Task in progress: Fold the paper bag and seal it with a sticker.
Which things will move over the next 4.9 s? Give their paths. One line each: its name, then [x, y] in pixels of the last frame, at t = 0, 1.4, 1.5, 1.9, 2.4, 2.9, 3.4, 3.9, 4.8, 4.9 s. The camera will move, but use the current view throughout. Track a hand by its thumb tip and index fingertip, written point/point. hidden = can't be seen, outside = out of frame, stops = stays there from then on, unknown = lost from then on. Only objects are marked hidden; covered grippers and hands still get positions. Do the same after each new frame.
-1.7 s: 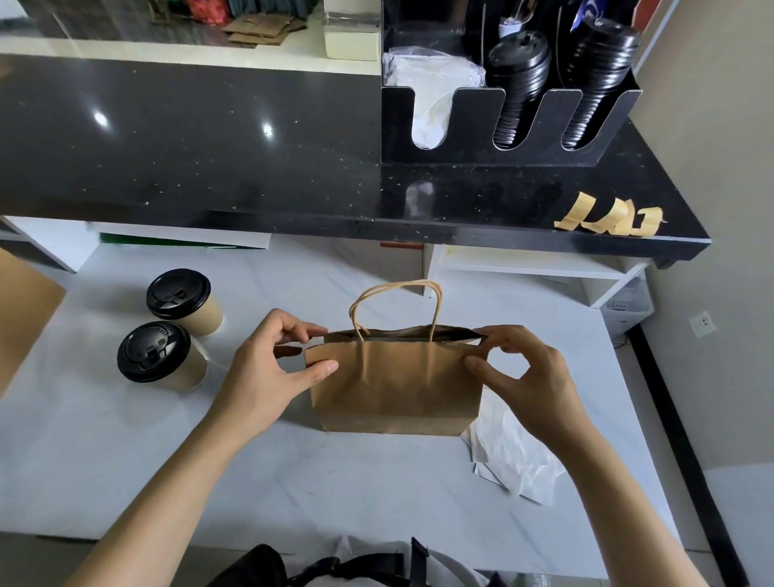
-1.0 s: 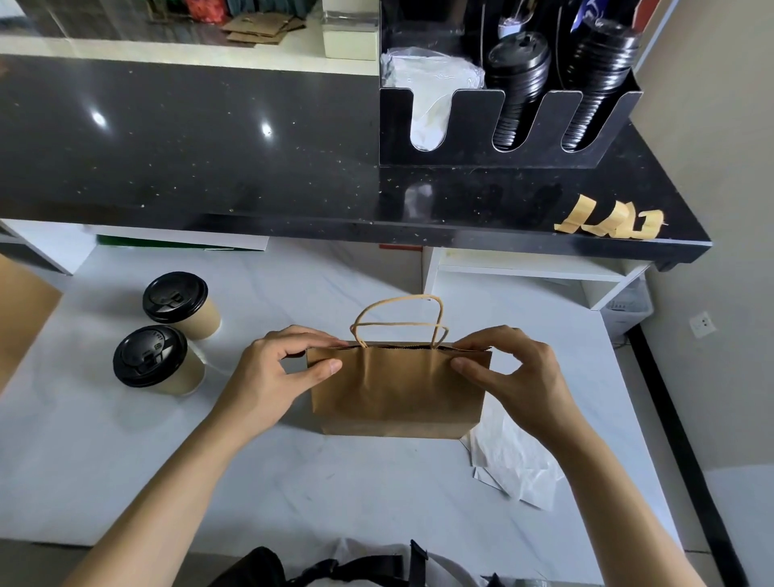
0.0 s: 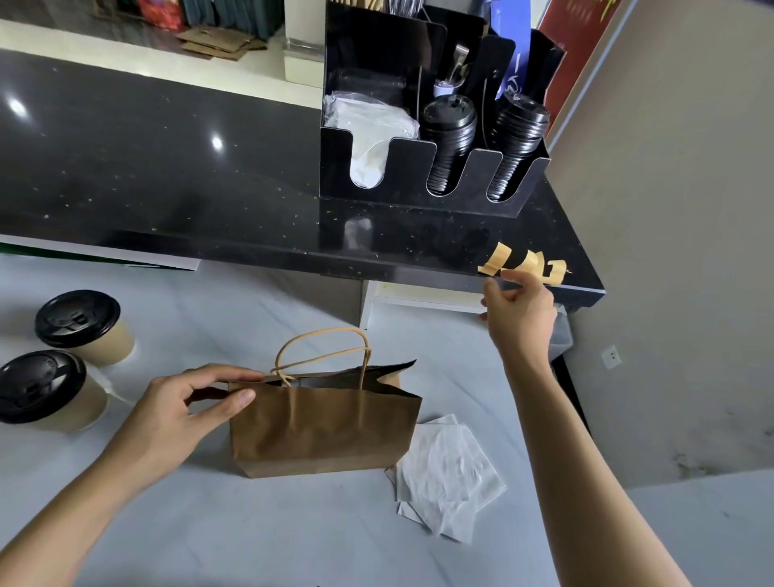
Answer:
small brown paper bag: [324, 424] [322, 427] [295, 435] [323, 418] stops
tan sticker: [496, 258] [366, 332] [288, 378] [229, 406] [248, 381] [249, 390] [243, 402] [248, 408] stops
left hand: [246, 399]/[257, 375] [249, 396]/[259, 378] [248, 397]/[257, 378] [240, 407]/[250, 382] [243, 407]/[228, 368] [242, 403]/[252, 380] [239, 405]/[253, 385] [236, 400]/[257, 386] [254, 415]/[258, 389] [255, 418]/[259, 391]
right hand: [493, 280]/[497, 272] [366, 381]/[366, 339] [308, 440]/[293, 387] [252, 460]/[229, 415] [265, 423]/[239, 388] [261, 417]/[227, 388] [255, 412]/[229, 419] [265, 425]/[237, 422] [276, 435]/[250, 440] [277, 436]/[251, 439]

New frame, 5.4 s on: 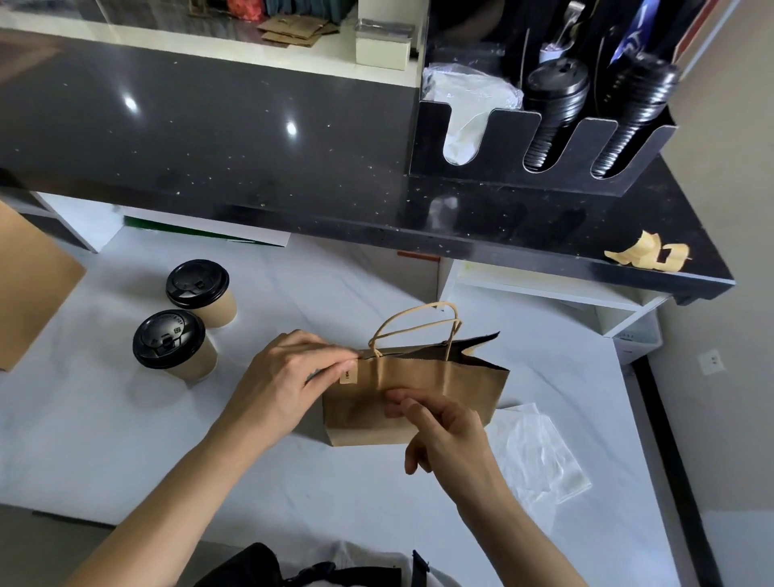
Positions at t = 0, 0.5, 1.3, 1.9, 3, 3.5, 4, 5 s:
tan sticker: [631, 252] [631, 252] [631, 252] [631, 252] [635, 250] [600, 235] [481, 334] [488, 346]
left hand: [347, 361]/[353, 357] [370, 340]/[368, 310] [478, 383]/[518, 358] [457, 364]/[466, 351] [466, 359]/[469, 355] [458, 361]/[470, 353] [459, 365]/[463, 350] [469, 355]/[473, 346]
right hand: [411, 399]/[390, 400] [497, 382]/[495, 388] [492, 374]/[490, 351] [487, 366]/[491, 353] [640, 252]/[633, 247] [603, 239]/[606, 239] [486, 335]/[491, 334] [487, 359]/[481, 356]

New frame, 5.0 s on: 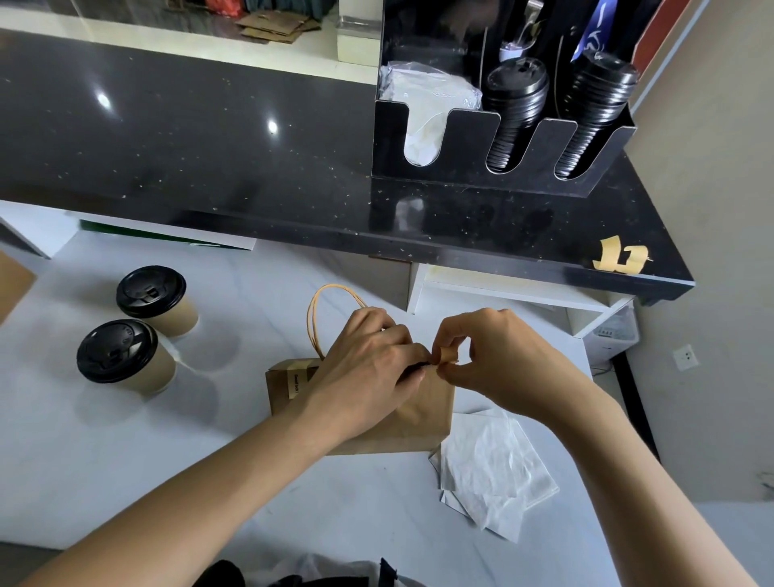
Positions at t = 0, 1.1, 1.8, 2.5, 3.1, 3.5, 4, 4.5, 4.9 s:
small brown paper bag: [363, 409] [364, 412] [368, 414] [370, 417] [374, 417] [373, 418] [385, 419] [368, 416] [372, 412]
tan sticker: [446, 355] [441, 378] [452, 382] [447, 383] [447, 384] [446, 384] [442, 382] stops
left hand: [426, 364]/[431, 354] [436, 362]/[427, 366] [446, 368]/[425, 363] [451, 360]/[435, 365] [448, 357]/[436, 358] [439, 363]/[437, 362] [354, 400]/[369, 364] [325, 436]/[262, 367] [335, 446]/[281, 375]
right hand: [444, 368]/[437, 365] [449, 400]/[440, 401] [459, 384]/[466, 379] [445, 384]/[448, 386] [443, 390]/[453, 398] [446, 390]/[450, 394] [447, 400]/[464, 382] [418, 452]/[447, 367] [415, 444]/[441, 366]

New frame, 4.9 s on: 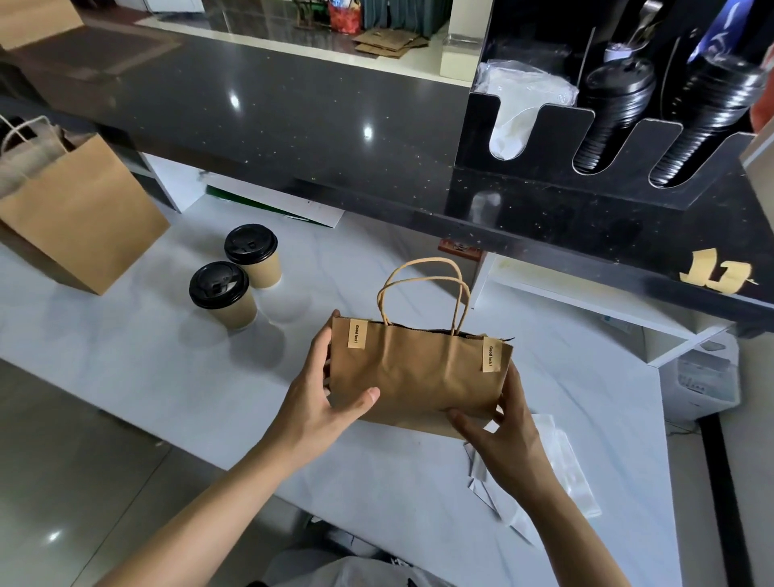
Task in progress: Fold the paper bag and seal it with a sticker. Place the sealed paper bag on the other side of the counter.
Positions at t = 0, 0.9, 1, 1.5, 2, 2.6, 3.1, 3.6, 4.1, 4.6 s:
small brown paper bag: [417, 375] [138, 387] [72, 399] outside outside outside outside outside outside outside
left hand: [378, 394]/[343, 323] [103, 433]/[29, 349] [39, 450]/outside outside outside outside outside outside outside outside
right hand: [452, 418]/[491, 350] [220, 406]/[266, 319] [171, 411]/[219, 323] outside outside outside outside outside outside outside

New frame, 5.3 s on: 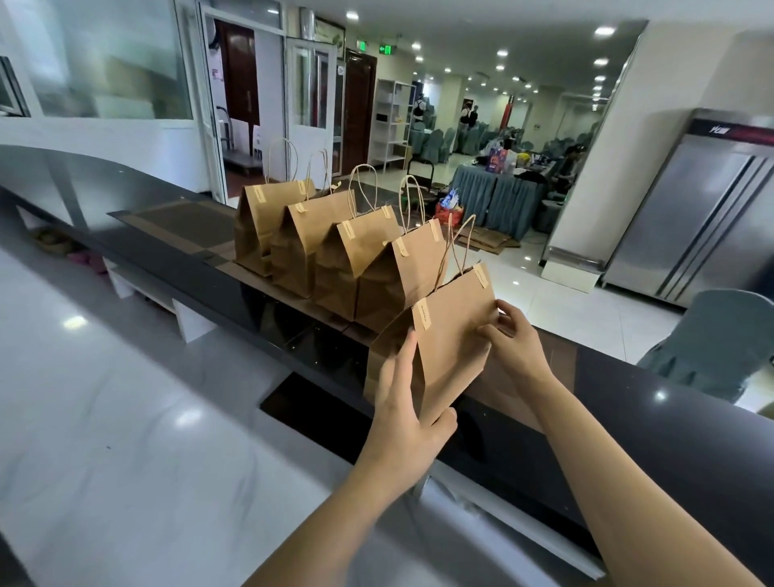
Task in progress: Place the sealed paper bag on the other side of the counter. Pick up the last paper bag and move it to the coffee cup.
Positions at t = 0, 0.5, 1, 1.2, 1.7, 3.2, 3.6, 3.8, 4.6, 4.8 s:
small brown paper bag: [441, 345] [454, 323] [458, 302] [458, 299] [458, 296] [457, 305] stops
left hand: [451, 408]/[417, 327] [476, 381]/[445, 309] [479, 349]/[453, 287] [479, 345]/[453, 284] [475, 342]/[447, 281] outside/[629, 532] outside outside outside outside
right hand: [481, 329]/[494, 303] [486, 311]/[498, 289] [479, 309]/[486, 289] [478, 307]/[486, 288] [478, 303]/[488, 284] outside outside outside outside outside

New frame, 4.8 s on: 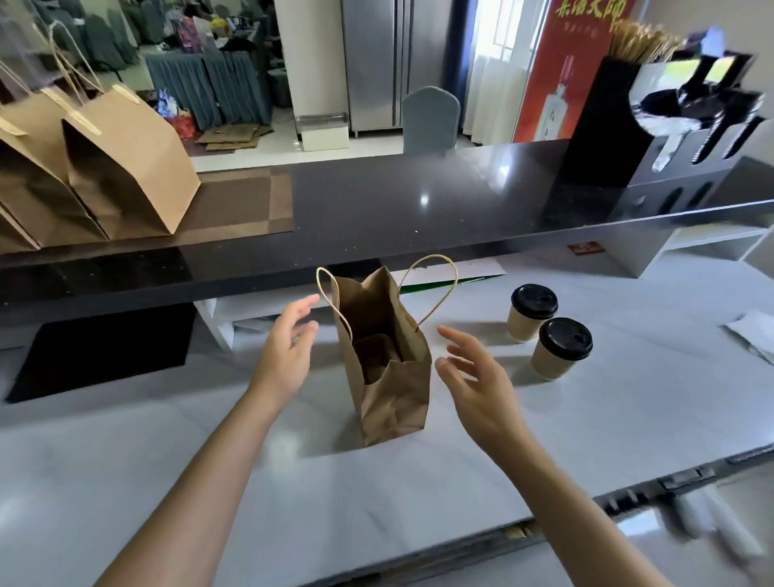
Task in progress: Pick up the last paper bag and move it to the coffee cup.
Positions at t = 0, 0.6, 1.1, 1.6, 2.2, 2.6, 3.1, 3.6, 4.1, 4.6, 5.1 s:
brown paper bag with cup tray: [382, 357] [379, 356] [395, 363] [463, 386] [550, 414] [538, 405] [545, 398] [542, 393] [566, 394] [577, 389] [580, 395]
left hand: [313, 321]/[322, 299] [337, 289]/[354, 291] [354, 302]/[368, 295] [417, 343]/[431, 318] [503, 400]/[506, 363] [514, 414]/[506, 353] [536, 409]/[527, 361] [541, 386]/[525, 350] [595, 425]/[555, 351] [621, 423]/[569, 346] [626, 431]/[564, 352]
right hand: [440, 359]/[437, 330] [416, 362]/[413, 349] [455, 358]/[453, 345] [540, 376]/[541, 356] [637, 400]/[624, 363] [617, 378]/[590, 341] [614, 361]/[585, 329] [612, 356]/[582, 333] [638, 356]/[608, 332] [625, 316]/[614, 308] [592, 351]/[563, 318]

